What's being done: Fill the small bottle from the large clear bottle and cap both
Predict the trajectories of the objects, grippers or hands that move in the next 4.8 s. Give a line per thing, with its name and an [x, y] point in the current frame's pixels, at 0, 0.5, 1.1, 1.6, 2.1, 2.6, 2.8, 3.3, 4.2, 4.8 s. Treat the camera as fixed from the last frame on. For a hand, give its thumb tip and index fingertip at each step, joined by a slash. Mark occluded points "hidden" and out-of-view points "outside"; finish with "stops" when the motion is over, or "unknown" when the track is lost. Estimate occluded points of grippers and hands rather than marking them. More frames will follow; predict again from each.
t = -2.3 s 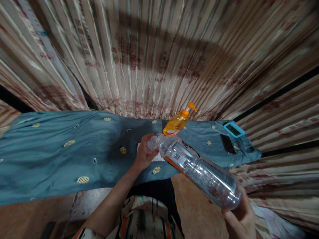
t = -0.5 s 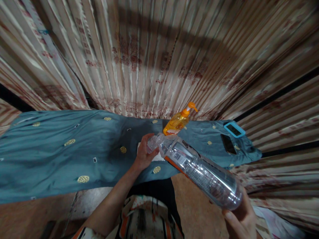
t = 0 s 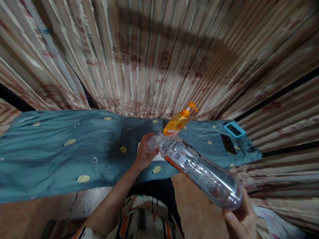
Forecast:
right hand: [223, 200]/[228, 178] [224, 200]/[229, 178] [223, 200]/[228, 177] [224, 200]/[228, 178] [223, 200]/[227, 178] [222, 200]/[229, 178] [224, 199]/[229, 177] [224, 202]/[227, 178] [218, 203]/[225, 177] [215, 200]/[223, 174]

